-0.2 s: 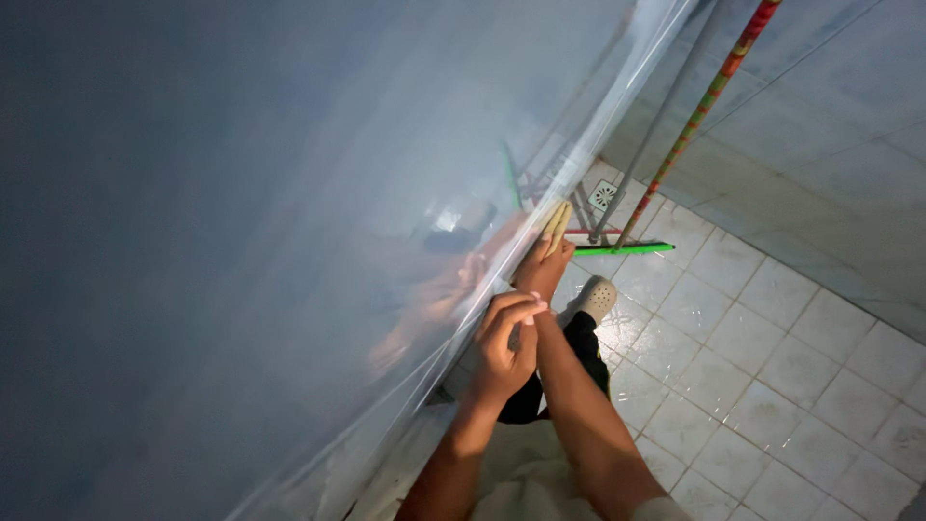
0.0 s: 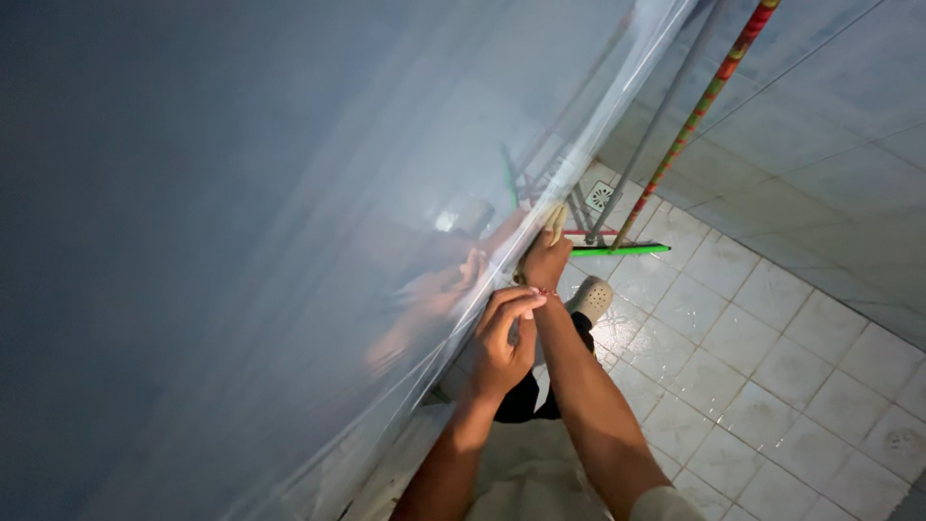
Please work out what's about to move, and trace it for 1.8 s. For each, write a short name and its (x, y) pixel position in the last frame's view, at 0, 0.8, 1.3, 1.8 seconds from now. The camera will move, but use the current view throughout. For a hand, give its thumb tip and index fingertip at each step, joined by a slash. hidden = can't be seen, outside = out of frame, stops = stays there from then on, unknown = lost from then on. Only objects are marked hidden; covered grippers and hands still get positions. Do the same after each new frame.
folded yellow cloth: (553, 226) (551, 237) (537, 241) (553, 215)
left hand: (530, 308)/(539, 297) (533, 314)/(540, 301) (514, 337)/(522, 320) (493, 348)/(503, 337)
right hand: (549, 224)/(543, 229) (544, 241)/(536, 250) (533, 237)/(532, 241) (542, 230)/(545, 218)

